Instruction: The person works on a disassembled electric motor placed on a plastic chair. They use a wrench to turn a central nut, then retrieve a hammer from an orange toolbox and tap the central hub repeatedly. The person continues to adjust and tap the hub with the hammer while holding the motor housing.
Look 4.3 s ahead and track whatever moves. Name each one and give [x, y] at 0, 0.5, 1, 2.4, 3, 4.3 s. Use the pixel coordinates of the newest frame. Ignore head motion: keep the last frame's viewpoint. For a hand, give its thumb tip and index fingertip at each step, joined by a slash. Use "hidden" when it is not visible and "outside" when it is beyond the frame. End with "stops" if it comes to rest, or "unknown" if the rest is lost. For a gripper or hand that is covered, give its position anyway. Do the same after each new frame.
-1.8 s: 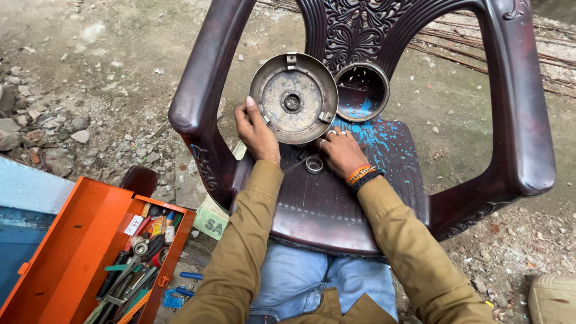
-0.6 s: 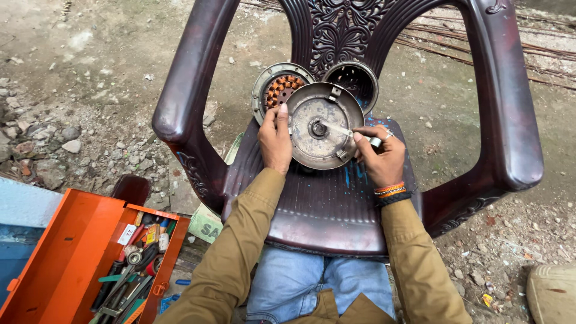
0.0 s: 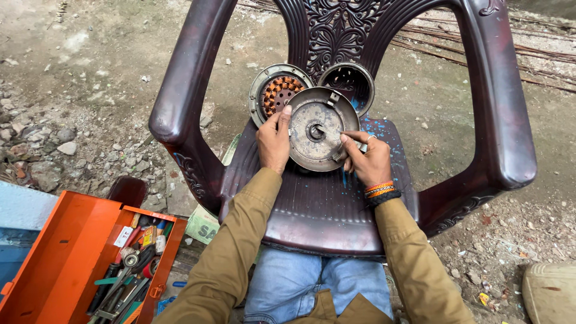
flat bent metal strip tool: [340, 140] [340, 138] [335, 142] [325, 137] [338, 135] [341, 137]
left hand: [287, 108]/[288, 117] [282, 107]/[286, 115] [280, 107]/[285, 115] [275, 109]/[280, 111] [283, 111]/[285, 120] [297, 115]/[297, 116]
right hand: [343, 139]/[341, 137] [345, 137]/[342, 136] [339, 141]/[338, 141] [331, 141]/[331, 134] [338, 140]/[344, 134] [336, 138]/[339, 136]

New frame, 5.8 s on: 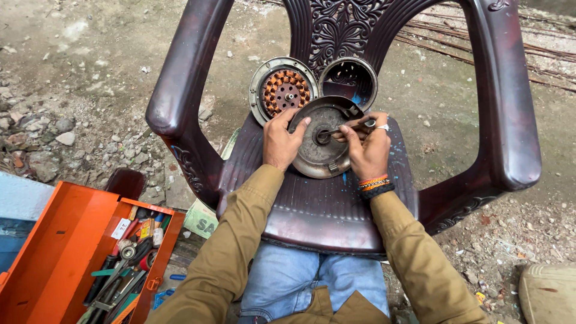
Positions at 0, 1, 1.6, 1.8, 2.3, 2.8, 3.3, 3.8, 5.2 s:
flat bent metal strip tool: [349, 128] [353, 133] [344, 124] [344, 126] [353, 133] [351, 138] [335, 152] [337, 150] [331, 150]
right hand: [346, 125]/[362, 120] [353, 126]/[369, 123] [343, 122]/[355, 121] [342, 123]/[355, 119] [350, 125]/[364, 122] [352, 131]/[365, 134] [336, 151]/[341, 145] [337, 157]/[334, 143] [334, 158]/[328, 149]

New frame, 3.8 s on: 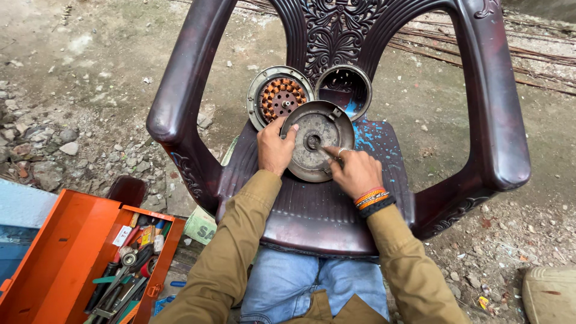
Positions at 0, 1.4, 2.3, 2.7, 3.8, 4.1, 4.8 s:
flat bent metal strip tool: [330, 154] [324, 154] [318, 148] [321, 148] stops
right hand: [331, 162]/[327, 147] [327, 162]/[321, 153] [318, 151]/[320, 145] [326, 154]/[326, 148] [322, 157]/[323, 152] [322, 160]/[323, 153] [325, 155]/[325, 149]

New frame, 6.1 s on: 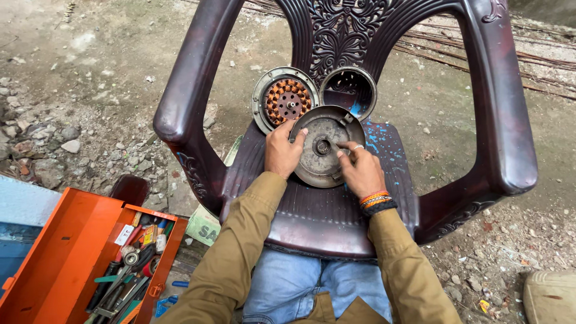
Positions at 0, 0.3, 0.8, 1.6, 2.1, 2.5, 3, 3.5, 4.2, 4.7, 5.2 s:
round metal motor cover: [326, 146] [324, 144] [324, 127] [348, 152] [348, 150] [348, 148] [329, 128] [283, 105] [267, 102] stops
flat bent metal strip tool: [338, 150] [347, 154] [341, 147] [385, 164] [387, 162] [386, 163] [367, 155] [368, 135] [356, 142] [346, 148] [346, 148]
left hand: [304, 129]/[301, 122] [303, 128]/[299, 121] [301, 126]/[298, 118] [318, 174]/[342, 132] [325, 178]/[346, 128] [318, 180]/[344, 127] [303, 136]/[307, 122] [248, 114]/[256, 117] [237, 117]/[246, 111] stops
right hand: [340, 152]/[342, 143] [344, 151]/[342, 141] [341, 157]/[350, 149] [380, 150]/[378, 153] [379, 147]/[374, 141] [379, 149]/[373, 139] [378, 131]/[357, 126] [374, 145]/[376, 127] [312, 159]/[318, 136] [310, 164]/[312, 142] [284, 150]/[295, 138]

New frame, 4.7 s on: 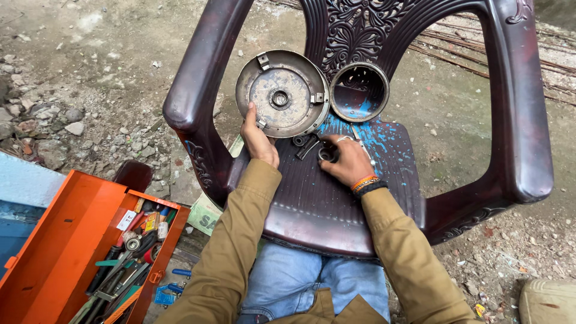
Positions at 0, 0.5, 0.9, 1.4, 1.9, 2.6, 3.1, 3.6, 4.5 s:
round metal motor cover: [281, 95] [284, 97] [286, 98] [307, 113] [337, 135] stops
small dark ball bearing: [301, 140] [306, 145] [310, 149] [374, 128] [336, 134] [334, 136] [334, 135] [335, 133] [337, 138]
left hand: [249, 107]/[258, 100] [250, 108]/[260, 103] [251, 107]/[261, 102] [274, 108]/[281, 108] [304, 115]/[316, 120] [306, 115]/[316, 122] [302, 114]/[315, 117] [324, 130]/[320, 121] [330, 137]/[321, 118]
right hand: [321, 161]/[324, 138] [295, 144]/[306, 133] [302, 154]/[309, 141] [363, 128]/[381, 115] [332, 142]/[345, 124] [331, 144]/[342, 126] [331, 141]/[350, 122] [342, 136]/[365, 119] [341, 138]/[366, 119]

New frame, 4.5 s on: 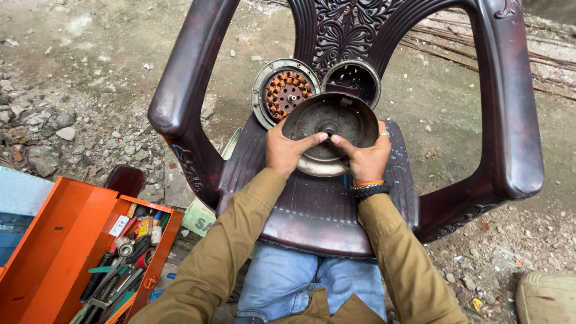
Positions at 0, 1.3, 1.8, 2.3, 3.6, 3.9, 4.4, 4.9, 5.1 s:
left hand: [322, 136]/[312, 117] [323, 135]/[299, 109] [332, 150]/[331, 130] [327, 144]/[333, 128] [329, 146]/[330, 134] [327, 146]/[331, 132] [318, 114]/[300, 90] [307, 118]/[314, 118] [305, 123]/[312, 114]
right hand: [333, 136]/[357, 117] [357, 130]/[358, 125] [368, 132]/[362, 126] [367, 129]/[361, 127] [368, 129]/[361, 128] [368, 130]/[360, 126] [375, 131]/[368, 124] [365, 131]/[376, 118] [344, 137]/[355, 121]

